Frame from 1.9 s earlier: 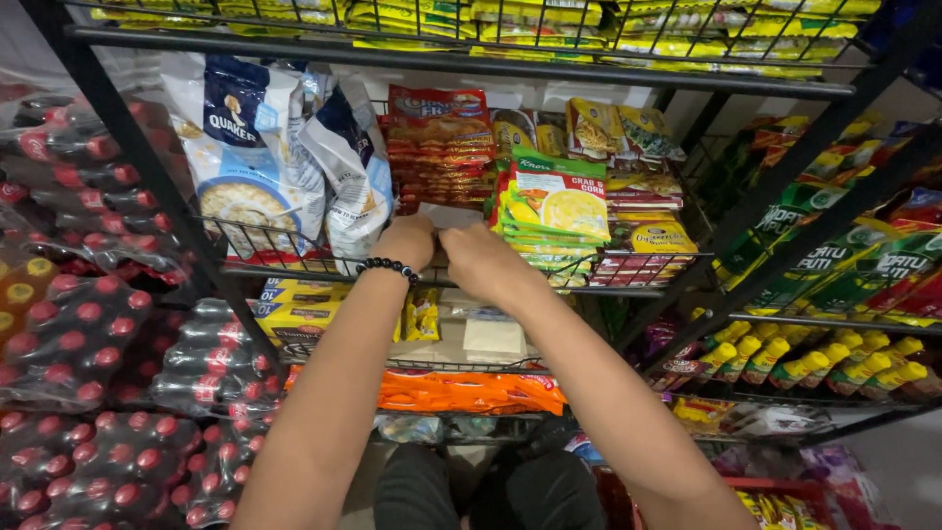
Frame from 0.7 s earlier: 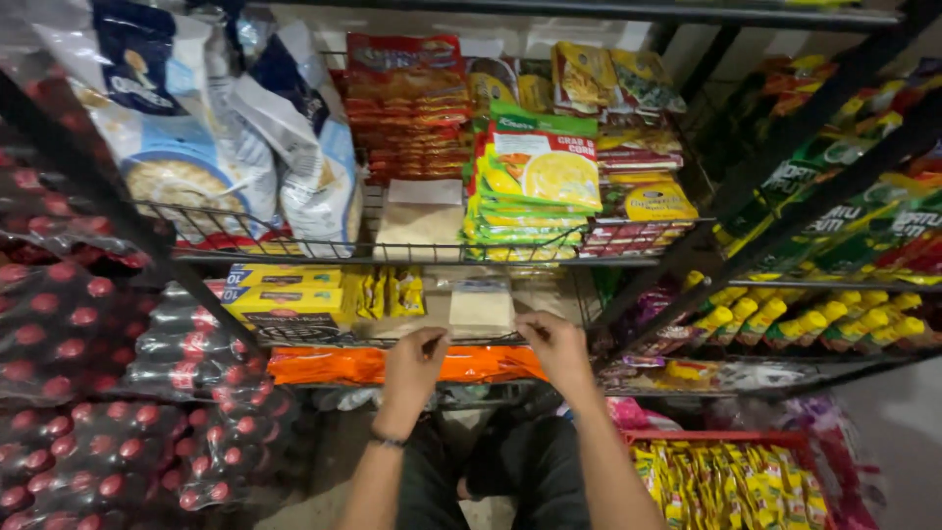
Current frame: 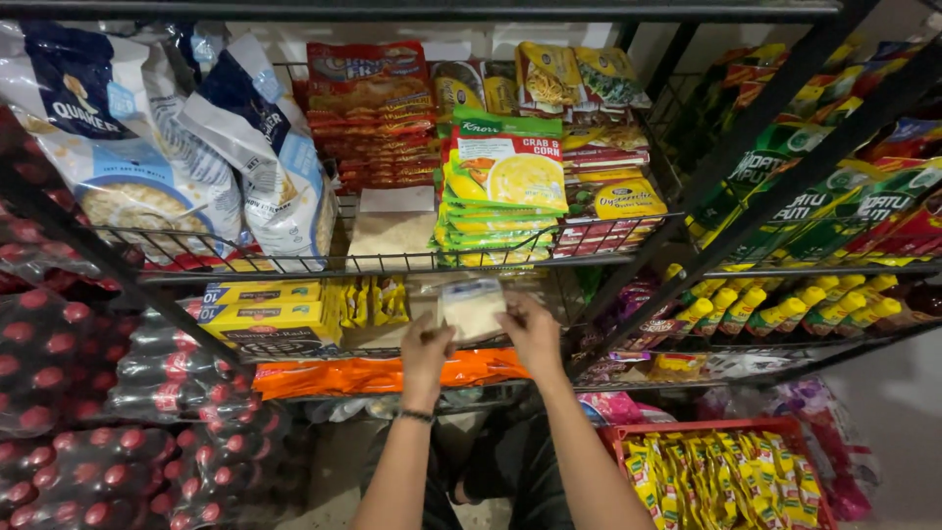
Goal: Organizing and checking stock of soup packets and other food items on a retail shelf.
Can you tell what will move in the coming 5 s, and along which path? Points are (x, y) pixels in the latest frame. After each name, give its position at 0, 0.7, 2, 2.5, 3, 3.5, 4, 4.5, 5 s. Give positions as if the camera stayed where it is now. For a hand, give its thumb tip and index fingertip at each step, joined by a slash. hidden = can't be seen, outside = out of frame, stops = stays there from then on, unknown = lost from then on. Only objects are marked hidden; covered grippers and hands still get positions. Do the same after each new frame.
clear packet of beige powder with blue-white label: (473, 311) (382, 298) (379, 220) (384, 225) (384, 225) (384, 225) (384, 225) hidden hidden
clear packet of beige powder with blue-white label: hidden hidden (445, 324) (445, 324) (464, 310) (466, 317) (396, 327) (372, 233) (379, 222)
left hand: (450, 330)/(435, 314) (343, 342)/(334, 322) (375, 248)/(368, 248) (412, 343)/(407, 330) (442, 328)/(437, 320) (446, 344)/(432, 322) (372, 393)/(340, 353) (330, 269)/(322, 254) (342, 240)/(333, 247)
right hand: (497, 318)/(505, 298) (435, 343)/(431, 308) (395, 274)/(409, 258) (462, 325)/(458, 310) (484, 317)/(494, 315) (501, 334)/(497, 316) (463, 390)/(452, 359) (418, 276)/(408, 254) (400, 265)/(413, 242)

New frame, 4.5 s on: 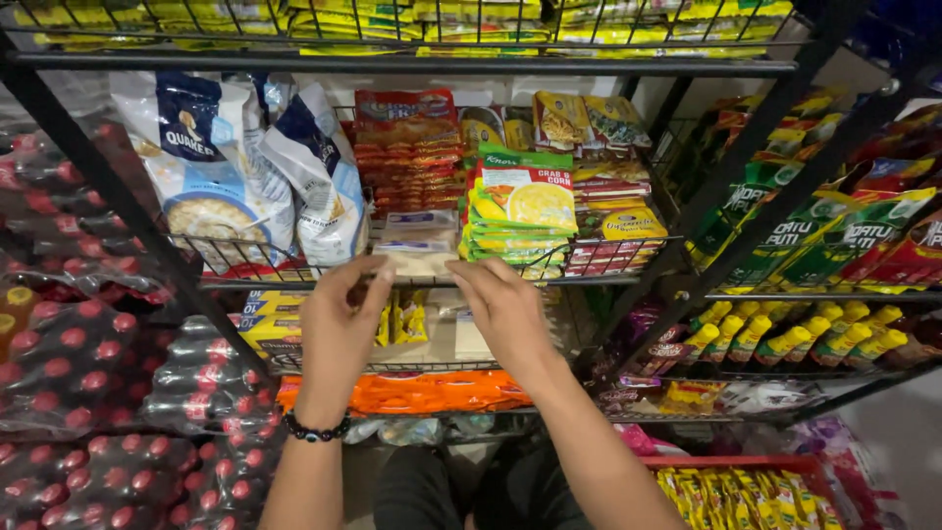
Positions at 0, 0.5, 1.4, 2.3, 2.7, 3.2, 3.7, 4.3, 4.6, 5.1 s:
clear packet of beige powder with blue-white label: (469, 336) (469, 336) (469, 336) (489, 327) (480, 362) (421, 323) (420, 238) (423, 233) stops
left hand: (384, 272)/(377, 260) (392, 251)/(383, 257) (453, 341)/(448, 333) (471, 343)/(463, 335) (468, 379)/(464, 369) (391, 354)/(376, 340) (390, 237)/(388, 236) (405, 233)/(394, 248) (409, 242)/(403, 240) (429, 263)/(424, 250)
right hand: (458, 281)/(450, 262) (440, 274)/(451, 255) (520, 341)/(515, 329) (509, 332)/(514, 324) (502, 371)/(501, 367) (481, 358)/(480, 340) (454, 261)/(451, 247) (429, 275)/(444, 244) (425, 278)/(440, 239) (463, 308)/(463, 258)

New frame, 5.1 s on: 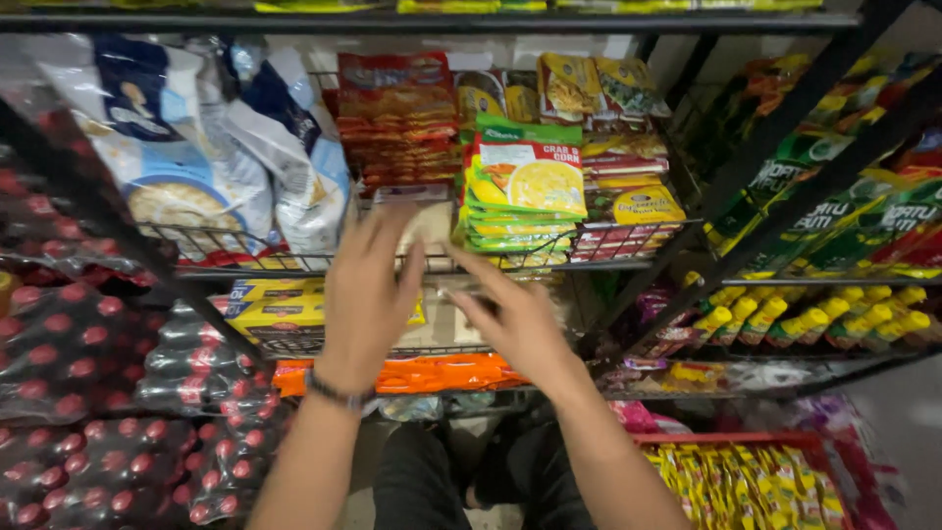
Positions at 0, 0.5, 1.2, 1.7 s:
clear packet of beige powder with blue-white label: (487, 314) (487, 312) (487, 324) (411, 292)
left hand: (419, 251)/(413, 237) (465, 329)/(458, 321) (465, 355)/(453, 340) (371, 341)/(352, 316)
right hand: (457, 300)/(457, 246) (512, 316)/(511, 309) (518, 340)/(517, 317) (465, 342)/(464, 298)

